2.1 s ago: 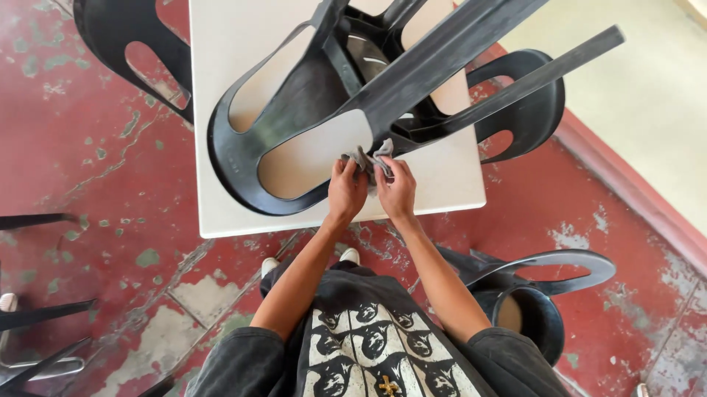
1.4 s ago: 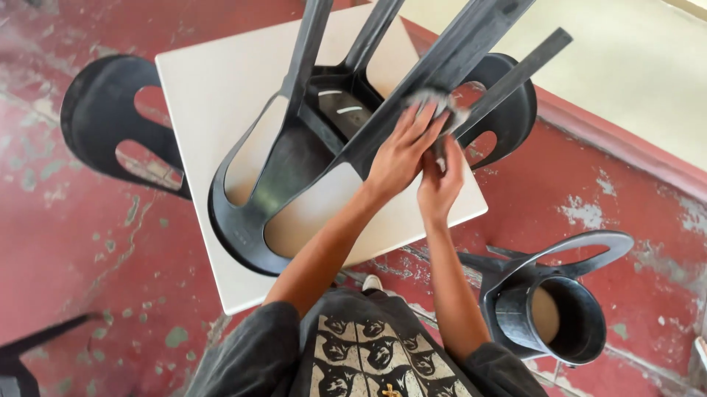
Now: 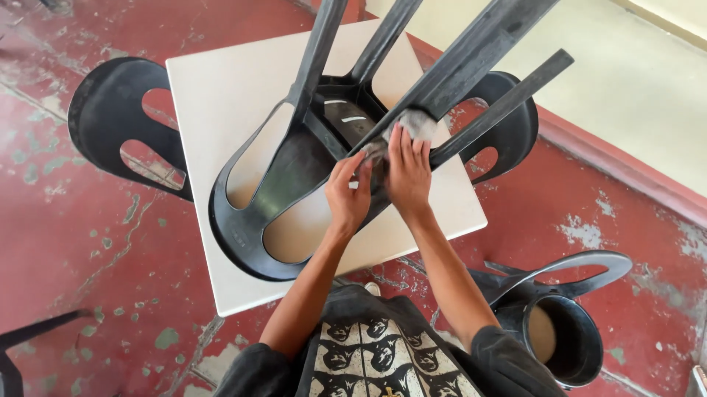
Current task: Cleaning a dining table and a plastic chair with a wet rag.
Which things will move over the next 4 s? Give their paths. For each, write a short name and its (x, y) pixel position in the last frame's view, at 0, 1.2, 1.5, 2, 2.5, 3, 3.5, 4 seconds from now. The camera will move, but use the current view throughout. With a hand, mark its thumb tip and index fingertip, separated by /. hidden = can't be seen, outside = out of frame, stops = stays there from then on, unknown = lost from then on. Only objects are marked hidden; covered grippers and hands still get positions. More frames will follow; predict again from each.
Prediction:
gray wet rag: (402, 132) (401, 99) (368, 130) (378, 110) (363, 150) (434, 62) (398, 105) (420, 108)
left hand: (365, 164)/(363, 153) (350, 133)/(356, 128) (325, 124)/(350, 129) (357, 151)/(346, 124) (350, 159)/(340, 143) (404, 99)/(400, 75) (382, 124)/(374, 110) (397, 121)/(398, 100)
right hand: (386, 157)/(399, 126) (388, 99)/(423, 71) (360, 139)/(383, 115) (365, 117)/(403, 88) (361, 163)/(379, 136) (418, 88)/(449, 42) (396, 136)/(409, 91) (412, 138)/(428, 105)

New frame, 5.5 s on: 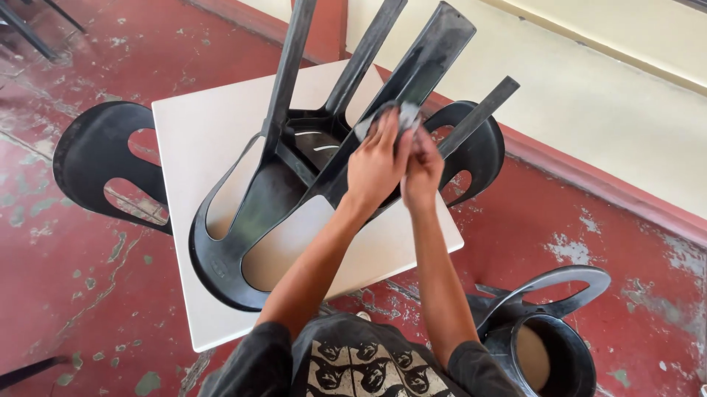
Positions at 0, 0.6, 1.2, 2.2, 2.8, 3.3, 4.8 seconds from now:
gray wet rag: (395, 118) (392, 120) (386, 102) (382, 127) (392, 148) (333, 227) (287, 212)
left hand: (411, 136)/(396, 108) (375, 140)/(366, 132) (371, 128)/(361, 118) (376, 149)/(369, 138) (384, 165)/(378, 152) (334, 239)/(326, 233) (279, 226)/(273, 220)
right hand: (410, 142)/(407, 122) (396, 135)/(402, 114) (385, 124)/(389, 92) (387, 155)/(383, 126) (396, 173)/(395, 152) (345, 247)/(338, 231) (297, 227)/(287, 208)

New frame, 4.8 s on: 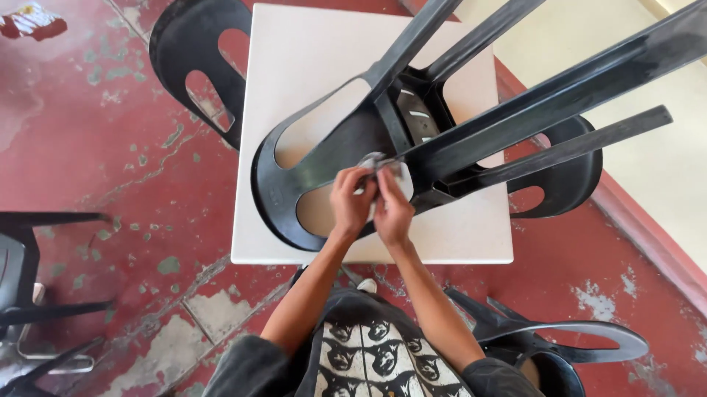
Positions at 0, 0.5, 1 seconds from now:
gray wet rag: (383, 170) (381, 127) (300, 162)
left hand: (370, 180)/(367, 172) (353, 154)/(354, 135) (293, 188)/(293, 179)
right hand: (387, 188)/(387, 166) (362, 151)/(365, 127) (300, 187)/(291, 173)

